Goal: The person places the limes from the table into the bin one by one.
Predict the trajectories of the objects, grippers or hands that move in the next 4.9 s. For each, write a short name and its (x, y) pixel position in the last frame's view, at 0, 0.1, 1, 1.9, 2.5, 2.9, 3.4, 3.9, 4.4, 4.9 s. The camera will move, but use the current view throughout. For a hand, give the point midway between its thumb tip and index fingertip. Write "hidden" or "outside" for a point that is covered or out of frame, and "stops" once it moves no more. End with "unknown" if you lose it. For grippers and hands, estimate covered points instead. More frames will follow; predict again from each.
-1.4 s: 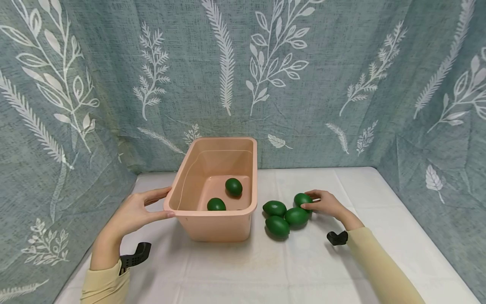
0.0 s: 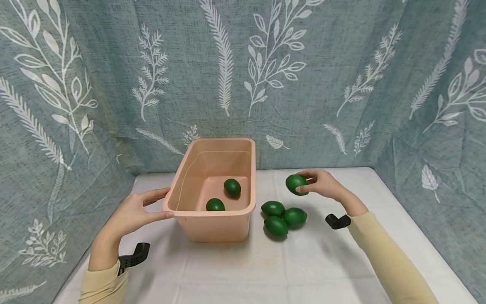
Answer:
green lime: (297, 184) (295, 182) (269, 165) (237, 163) (220, 200) hidden hidden hidden hidden hidden
right hand: (285, 181) (283, 178) (257, 162) (226, 161) (215, 157) (234, 159) (255, 169) (268, 184) (280, 199) (282, 210)

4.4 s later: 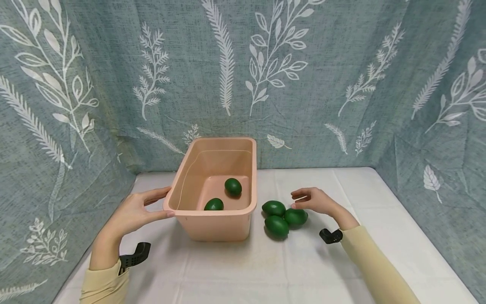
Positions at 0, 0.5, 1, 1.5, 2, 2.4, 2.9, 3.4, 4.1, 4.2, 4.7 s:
green lime: (295, 217) (296, 217) (295, 217) (295, 210) (291, 194) (283, 178) (268, 165) (249, 159) (240, 202) stops
right hand: (280, 198) (283, 210) (282, 211) (282, 206) (279, 190) (271, 175) (256, 162) (237, 156) (217, 155) (220, 155) (242, 162)

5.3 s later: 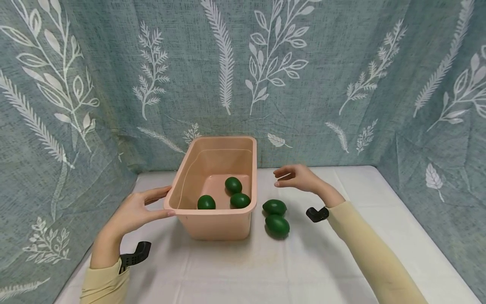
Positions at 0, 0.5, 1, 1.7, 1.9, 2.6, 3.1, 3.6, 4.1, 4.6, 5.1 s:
green lime: (274, 207) (274, 207) (273, 208) (276, 207) (278, 205) (287, 191) (283, 171) (266, 160) (245, 158) (226, 166) (222, 194)
right hand: (263, 178) (269, 193) (263, 202) (265, 203) (267, 201) (275, 186) (273, 166) (255, 156) (235, 154) (219, 155) (230, 154)

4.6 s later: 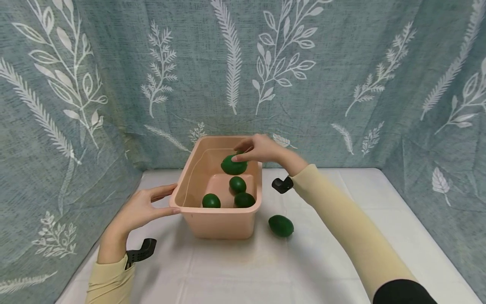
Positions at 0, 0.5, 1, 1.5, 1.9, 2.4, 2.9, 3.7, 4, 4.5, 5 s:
green lime: (234, 165) (229, 193) stops
green lime: (281, 225) (281, 225) (281, 225) (281, 225) (281, 225) (281, 226) (281, 227) (285, 211) (286, 198) (284, 180) (272, 165)
right hand: (225, 154) (236, 153) (257, 166) (267, 186) (274, 201) (273, 219) (271, 222) (275, 207) (277, 194) (274, 177) (263, 163)

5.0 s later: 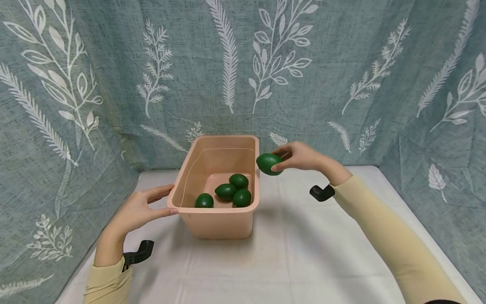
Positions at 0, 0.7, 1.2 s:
green lime: (270, 164) (246, 162) (229, 163)
right hand: (261, 162) (237, 159) (221, 160)

